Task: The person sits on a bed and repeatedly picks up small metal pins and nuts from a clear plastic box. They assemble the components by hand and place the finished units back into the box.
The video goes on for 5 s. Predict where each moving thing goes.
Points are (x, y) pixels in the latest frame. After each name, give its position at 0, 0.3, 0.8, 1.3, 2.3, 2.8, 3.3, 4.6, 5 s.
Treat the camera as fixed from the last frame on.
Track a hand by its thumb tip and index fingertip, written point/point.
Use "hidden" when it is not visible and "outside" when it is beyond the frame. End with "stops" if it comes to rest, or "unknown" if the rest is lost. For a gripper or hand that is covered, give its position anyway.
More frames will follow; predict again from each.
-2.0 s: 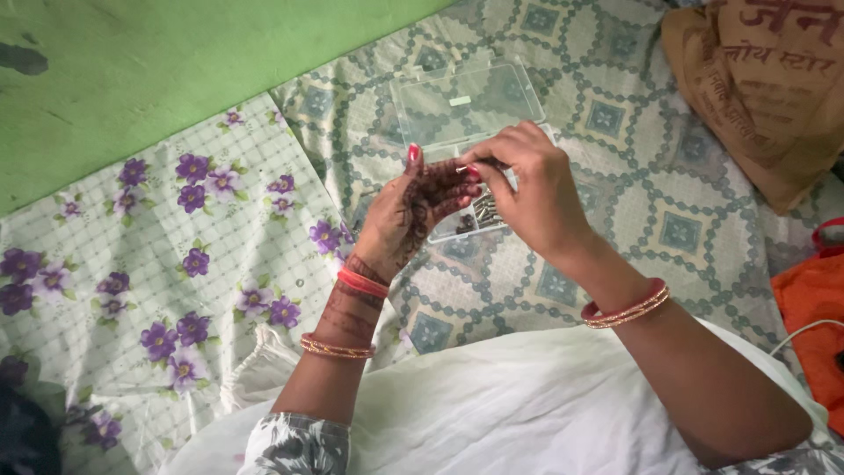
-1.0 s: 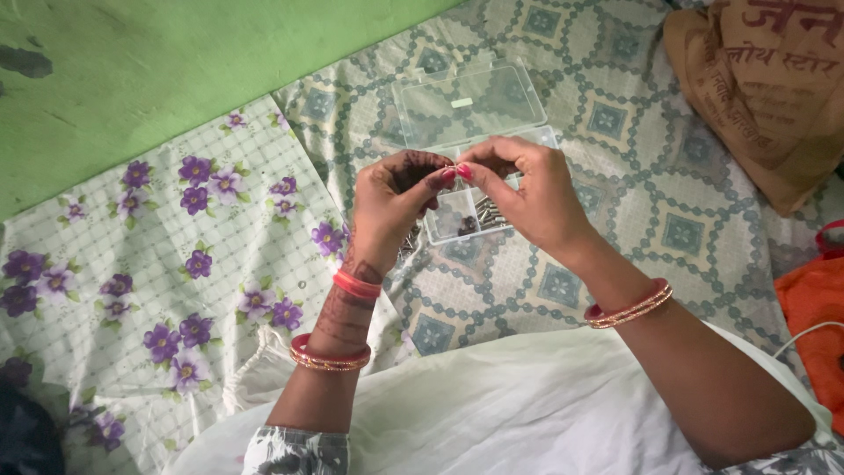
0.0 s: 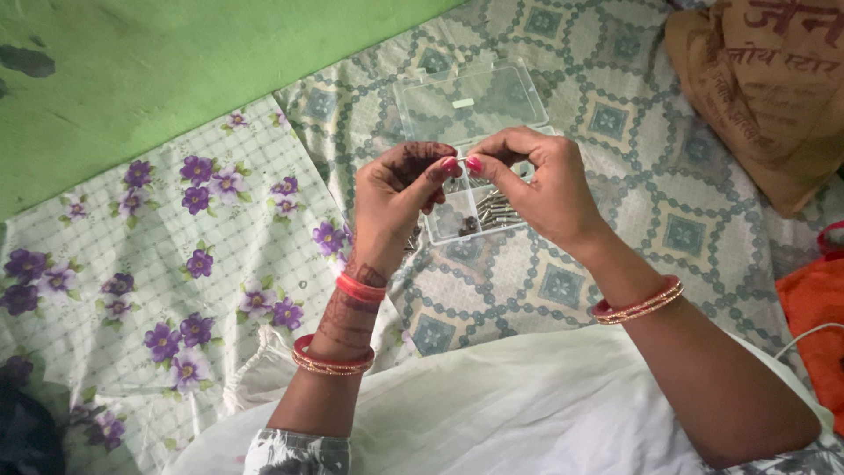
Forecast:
small silver screw: (462, 160) (458, 162) (461, 162) (487, 145) (460, 162) hidden hidden hidden hidden
small dark screw: hidden hidden hidden hidden hidden (451, 161) (475, 171) (539, 168) (539, 175)
left hand: (447, 164)/(451, 158) (449, 166)/(448, 156) (453, 169)/(451, 159) (430, 178)/(421, 158) (419, 183)/(429, 157) (441, 165)/(449, 161) (466, 175)/(470, 168) (404, 238)/(384, 223) (405, 238)/(385, 222)
right hand: (475, 164)/(472, 157) (469, 167)/(463, 160) (469, 165)/(464, 161) (500, 143)/(495, 138) (463, 161)/(467, 161) (469, 157)/(462, 142) (484, 172)/(481, 161) (543, 163)/(544, 156) (545, 167)/(543, 163)

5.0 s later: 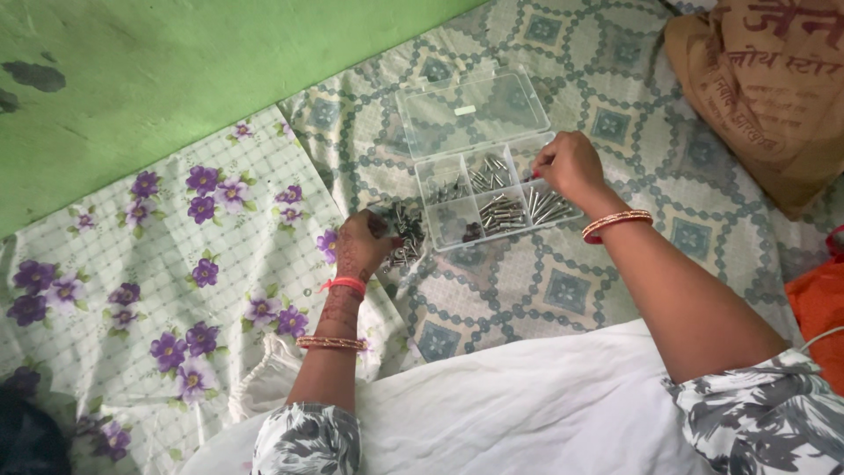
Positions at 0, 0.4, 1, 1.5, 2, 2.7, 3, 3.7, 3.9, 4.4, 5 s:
small dark screw: (533, 178) (487, 164) (457, 186) hidden hidden hidden hidden hidden hidden hidden hidden
left hand: (401, 242)/(381, 226) (400, 242)/(381, 224) (403, 241)/(382, 223) (400, 242)/(381, 225) (400, 242)/(380, 223) (377, 221)/(369, 215) (403, 267)/(373, 215) (397, 227)/(394, 194) (389, 222)/(393, 197) (386, 213)/(384, 202) (385, 215)/(378, 209)
right hand: (538, 170)/(536, 166) (492, 161)/(495, 155) (461, 179)/(463, 179) (463, 165)/(467, 165) (538, 163)/(539, 161) (519, 159)/(524, 153) (476, 191)/(479, 181) (463, 218)/(459, 202) (460, 222)/(455, 206) (457, 229)/(450, 210) (458, 222)/(453, 202)

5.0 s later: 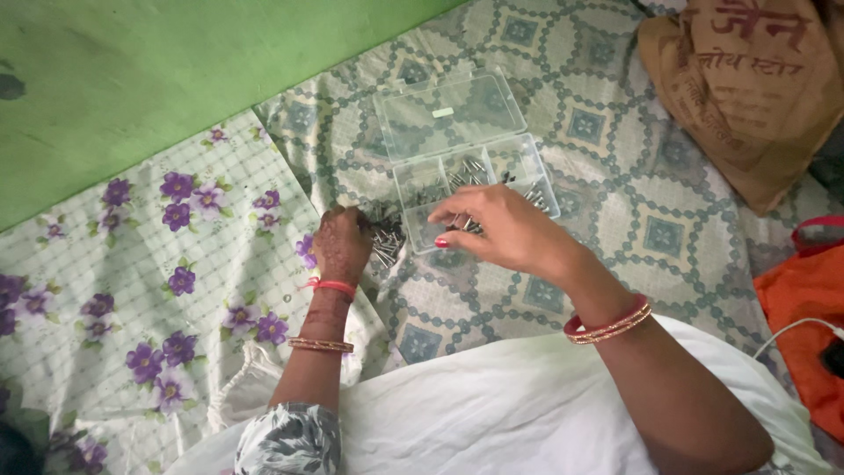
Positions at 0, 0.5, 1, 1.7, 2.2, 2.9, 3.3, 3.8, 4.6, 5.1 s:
small black screw: hidden (387, 192) (435, 177) (438, 177) (436, 153) (426, 162) (436, 164) (453, 220) hidden hidden
long silver bolt: hidden hidden hidden (392, 191) (388, 174) (378, 181) (388, 179) hidden hidden hidden
left hand: (369, 227)/(362, 222) (386, 193)/(383, 183) (429, 182)/(423, 163) (429, 184)/(428, 170) (430, 161)/(426, 145) (417, 167)/(413, 149) (426, 170)/(423, 156) (365, 208)/(369, 202) (373, 233)/(379, 226) (375, 231)/(376, 226)
right hand: (441, 242)/(436, 220) (439, 217)/(434, 196) (447, 181)/(443, 172) (447, 179)/(445, 167) (446, 157)/(444, 144) (439, 160)/(439, 144) (445, 167)/(446, 151) (456, 216)/(453, 211) (442, 212)/(444, 203) (442, 206)/(442, 199)

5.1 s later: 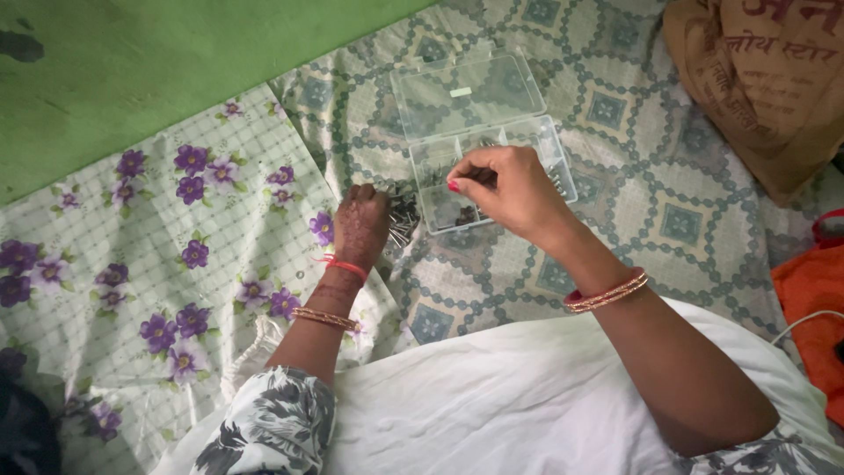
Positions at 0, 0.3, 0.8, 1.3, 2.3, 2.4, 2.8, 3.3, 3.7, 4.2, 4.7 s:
small black screw: hidden hidden hidden (385, 144) (453, 125) (454, 123) (457, 126) (452, 126) stops
left hand: (383, 211)/(385, 206) (383, 207)/(382, 207) (380, 204)/(379, 200) (387, 152)/(381, 134) (434, 142)/(443, 115) (435, 138)/(444, 114) (439, 144)/(445, 119) (433, 140)/(439, 114) (435, 141)/(441, 119) (439, 139)/(443, 120) (437, 134)/(438, 113)
right hand: (453, 184)/(454, 176) (454, 183)/(454, 177) (453, 183)/(453, 178) (448, 168)/(447, 160) (466, 134)/(461, 126) (467, 130)/(460, 128) (473, 124)/(461, 129) (464, 128)/(459, 128) stops

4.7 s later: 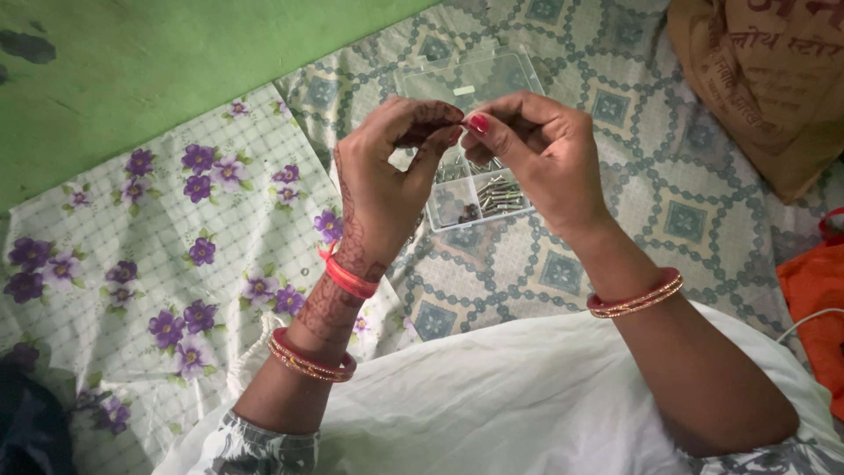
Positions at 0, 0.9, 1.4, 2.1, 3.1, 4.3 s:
small black screw: (463, 123) (466, 131) (501, 105) (556, 145) hidden hidden
small black screw: hidden hidden hidden hidden (397, 134) (460, 127)
long silver bolt: hidden hidden (376, 146) hidden hidden (411, 143)
left hand: (449, 129)/(451, 108) (451, 138)/(452, 122) (410, 134)/(407, 125) (363, 202)/(363, 198) (390, 136)/(396, 121) (450, 137)/(452, 118)
right hand: (480, 126)/(472, 123) (478, 125)/(472, 124) (521, 101)/(519, 99) (561, 145)/(565, 140) (516, 95)/(517, 82) (477, 127)/(469, 120)

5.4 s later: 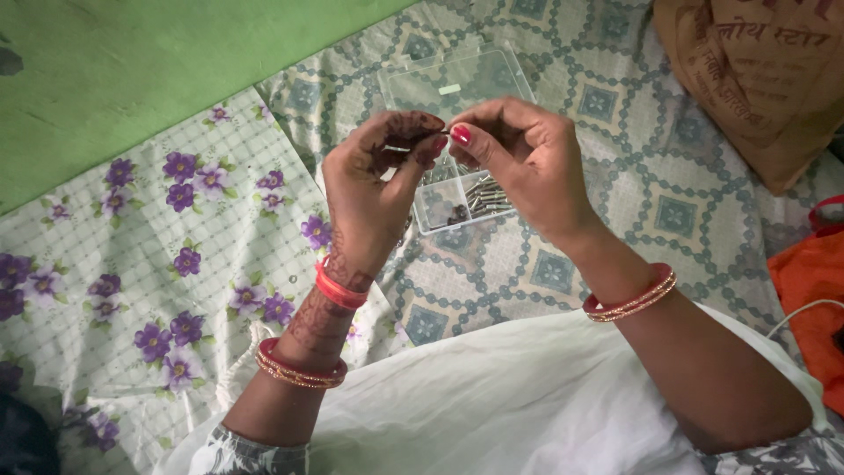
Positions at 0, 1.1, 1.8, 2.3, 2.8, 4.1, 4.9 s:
small black screw: (446, 131) (448, 132) (448, 127) (536, 131) (533, 143) hidden hidden
left hand: (436, 141)/(434, 126) (438, 141)/(437, 122) (442, 140)/(433, 119) (395, 210)/(371, 179) (398, 239)/(367, 184) (371, 195)/(376, 188) (364, 203)/(368, 195)
right hand: (463, 135)/(456, 127) (464, 135)/(459, 128) (465, 133)/(462, 127) (540, 125)/(547, 119) (540, 139)/(542, 135) (490, 172)/(492, 160) (481, 192)/(480, 171)

